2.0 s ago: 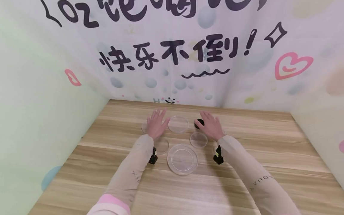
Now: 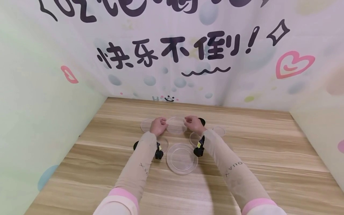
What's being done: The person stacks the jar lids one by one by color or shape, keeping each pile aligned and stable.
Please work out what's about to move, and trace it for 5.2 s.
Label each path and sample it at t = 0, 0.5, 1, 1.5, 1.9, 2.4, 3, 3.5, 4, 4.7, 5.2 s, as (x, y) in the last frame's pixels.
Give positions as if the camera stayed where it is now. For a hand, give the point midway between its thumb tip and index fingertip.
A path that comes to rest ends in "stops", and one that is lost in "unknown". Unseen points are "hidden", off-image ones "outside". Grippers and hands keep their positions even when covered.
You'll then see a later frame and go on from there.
large clear plastic lid: (176, 125) (176, 126) (176, 127) (176, 124) (179, 123) (181, 126) (183, 134) (184, 141) (182, 150) (182, 157) (182, 157)
left hand: (168, 121) (167, 124) (167, 124) (166, 121) (168, 120) (170, 122) (172, 129) (174, 135) (173, 142) (173, 148) (173, 149)
right hand: (184, 121) (185, 122) (185, 123) (186, 121) (188, 120) (191, 122) (194, 129) (193, 136) (192, 142) (191, 149) (192, 149)

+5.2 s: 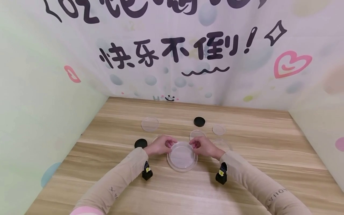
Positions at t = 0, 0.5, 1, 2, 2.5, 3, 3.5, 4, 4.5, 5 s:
medium clear plastic lid: (150, 124) (150, 124) (150, 124) (150, 124) (150, 124) (150, 124) (149, 124) (154, 125) (159, 127) (160, 126)
left hand: (173, 147) (176, 144) (169, 137) (144, 122) (142, 123) (143, 125) (144, 125) (148, 127) (153, 128) (154, 125)
right hand: (191, 147) (191, 146) (185, 141) (159, 122) (159, 122) (160, 122) (159, 123) (164, 125) (168, 125) (168, 122)

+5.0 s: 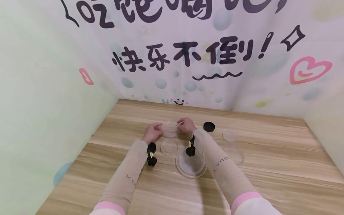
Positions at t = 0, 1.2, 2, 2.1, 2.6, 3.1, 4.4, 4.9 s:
medium clear plastic lid: (170, 130) (183, 133) (195, 146) (195, 147) (194, 154) (195, 156) (194, 162) (195, 162)
left hand: (163, 128) (173, 129) (184, 141) (185, 142) (184, 146) (185, 148) (184, 155) (185, 153)
right hand: (176, 126) (189, 126) (200, 140) (201, 142) (200, 146) (201, 149) (199, 155) (199, 154)

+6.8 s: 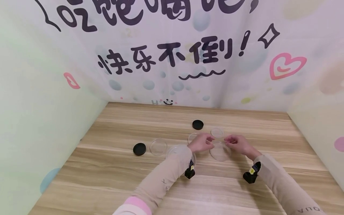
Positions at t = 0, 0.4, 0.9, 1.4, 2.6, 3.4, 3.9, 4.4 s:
clear plastic lid: (220, 152) (220, 152) (220, 152) (220, 152) (209, 143) (196, 142) (187, 148) (181, 154)
left hand: (214, 143) (214, 144) (213, 146) (211, 149) (201, 136) (187, 135) (180, 141) (175, 145)
right hand: (224, 142) (225, 143) (226, 145) (225, 146) (216, 136) (201, 136) (194, 141) (189, 146)

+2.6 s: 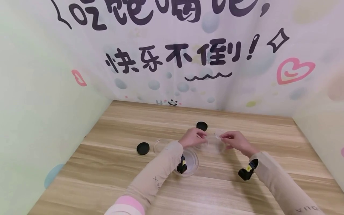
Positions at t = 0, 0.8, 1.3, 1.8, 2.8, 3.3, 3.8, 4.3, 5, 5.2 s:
clear plastic lid: (214, 145) (200, 143) (191, 149) (185, 155) (184, 159) stops
left hand: (206, 138) (192, 136) (184, 142) (179, 146) (176, 153) (177, 151) (171, 141) (163, 136) (160, 138) (160, 138)
right hand: (220, 138) (206, 137) (198, 143) (193, 148) (191, 152) (191, 152) (187, 145) (175, 138) (171, 140) (170, 141)

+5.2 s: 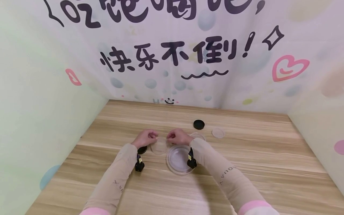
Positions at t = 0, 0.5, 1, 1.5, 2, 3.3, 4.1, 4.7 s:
clear plastic lid: (159, 146) (160, 145) (163, 143) (167, 139) (172, 139) (180, 155) stops
left hand: (157, 138) (157, 137) (160, 135) (163, 131) (167, 130) (176, 149) (176, 151) (177, 148)
right hand: (167, 140) (167, 141) (169, 138) (173, 132) (178, 131) (186, 147) stops

